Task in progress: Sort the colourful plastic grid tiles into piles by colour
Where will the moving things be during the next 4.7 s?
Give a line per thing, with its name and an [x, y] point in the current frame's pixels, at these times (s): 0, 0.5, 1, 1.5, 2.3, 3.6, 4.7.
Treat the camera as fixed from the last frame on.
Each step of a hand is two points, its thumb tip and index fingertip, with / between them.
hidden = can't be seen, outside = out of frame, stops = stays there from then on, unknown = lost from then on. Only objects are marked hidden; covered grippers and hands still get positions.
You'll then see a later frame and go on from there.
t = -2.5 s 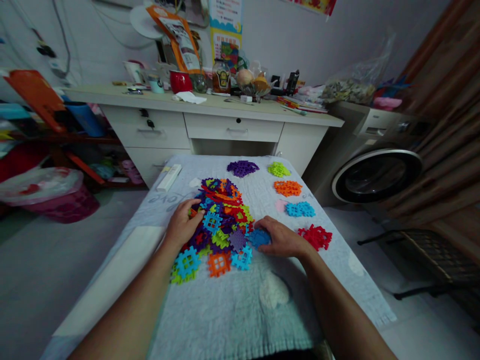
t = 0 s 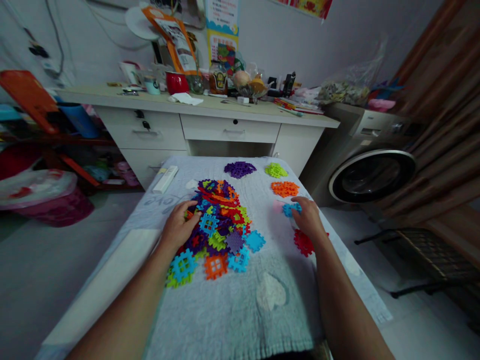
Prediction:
solid light blue square tile: [255, 241] [255, 240] [263, 229] [263, 227] [285, 212] [290, 211] [290, 211]
right hand: [294, 210]/[290, 201] [253, 255]/[252, 232] [265, 232]/[258, 230] [260, 239]/[257, 220] [279, 217]/[281, 204] [247, 243]/[250, 236] [249, 244]/[229, 226]

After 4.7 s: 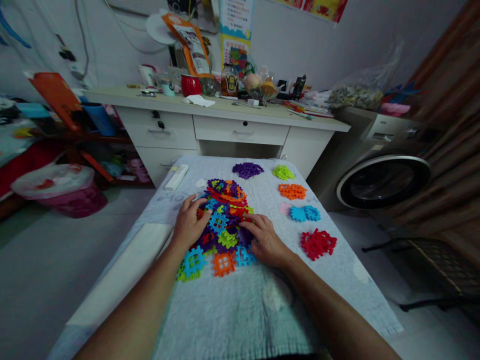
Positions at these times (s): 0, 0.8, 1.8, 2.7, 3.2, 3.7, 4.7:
solid purple square tile: [245, 236] [255, 204] [256, 175] hidden hidden hidden hidden
purple lattice tile: hidden hidden hidden hidden [235, 190] [244, 185] hidden
right hand: [256, 244]/[238, 225] [254, 213]/[255, 200] [253, 179]/[260, 175] [235, 192]/[233, 182] [235, 191]/[236, 190] [247, 178]/[248, 179] unknown

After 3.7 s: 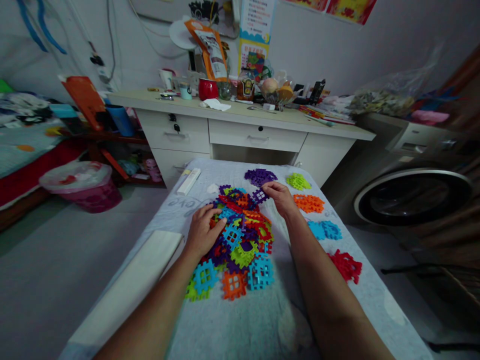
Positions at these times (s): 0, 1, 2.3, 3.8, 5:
purple grid tile: hidden hidden [253, 202] [259, 180] hidden

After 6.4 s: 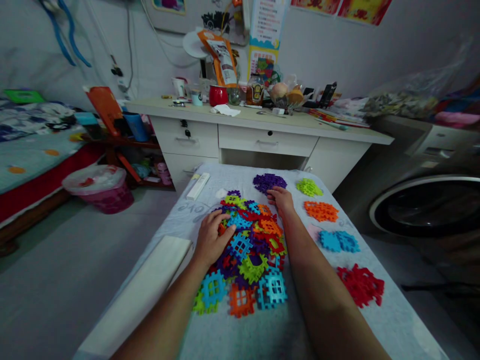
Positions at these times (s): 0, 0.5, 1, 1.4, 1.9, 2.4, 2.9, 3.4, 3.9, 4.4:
orange square lattice tile: [265, 210] [265, 210] [265, 212] [267, 206] [311, 205] [312, 209] hidden hidden hidden hidden
red triangular tile: hidden hidden hidden hidden hidden hidden [272, 220] [275, 220] [285, 213] [332, 248]
right hand: [269, 191]/[272, 188] [264, 204]/[263, 202] [266, 213]/[264, 209] [272, 204]/[273, 202] [315, 203]/[311, 202] [316, 202]/[314, 198] [278, 220]/[274, 217] [280, 219]/[278, 216] [291, 207]/[287, 205] [340, 242]/[338, 242]

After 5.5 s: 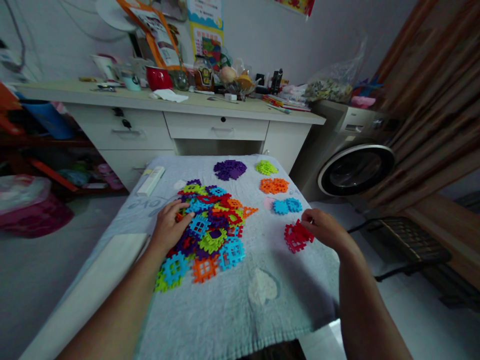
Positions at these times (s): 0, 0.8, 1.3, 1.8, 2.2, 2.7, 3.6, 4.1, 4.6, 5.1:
orange triangular tile: [249, 212] [251, 215] [280, 186] [276, 182] [275, 182] hidden hidden hidden hidden hidden
orange lattice tile: [235, 204] [235, 204] [235, 204] [235, 204] [235, 204] [235, 204] [249, 193] [285, 182] [284, 187] [282, 186]
right hand: [303, 223]/[302, 226] [261, 214]/[257, 216] [286, 189]/[283, 187] [282, 184]/[281, 183] [282, 184]/[278, 180] [255, 196]/[252, 191] [258, 193]/[254, 194] [294, 185]/[292, 185] [291, 195]/[290, 189] [248, 206]/[244, 200]

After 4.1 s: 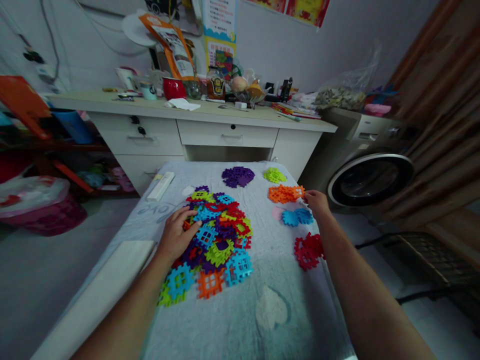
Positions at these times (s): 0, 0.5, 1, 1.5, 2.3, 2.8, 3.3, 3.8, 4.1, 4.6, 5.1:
orange grid tile: hidden hidden [244, 227] [244, 228] [273, 195] [284, 196] [284, 198] [286, 198] [286, 198] hidden hidden
small red grid tile: hidden hidden hidden hidden [280, 191] [291, 193] [290, 194] [292, 192] [302, 206] [308, 239] hidden
right hand: [305, 195]/[302, 195] [301, 205]/[300, 199] [257, 216]/[253, 210] [243, 236]/[235, 225] [278, 196]/[276, 193] [292, 197]/[289, 193] [290, 196]/[289, 191] [292, 195]/[288, 194] [302, 202]/[299, 201] [307, 239]/[302, 241] [254, 230]/[249, 223]

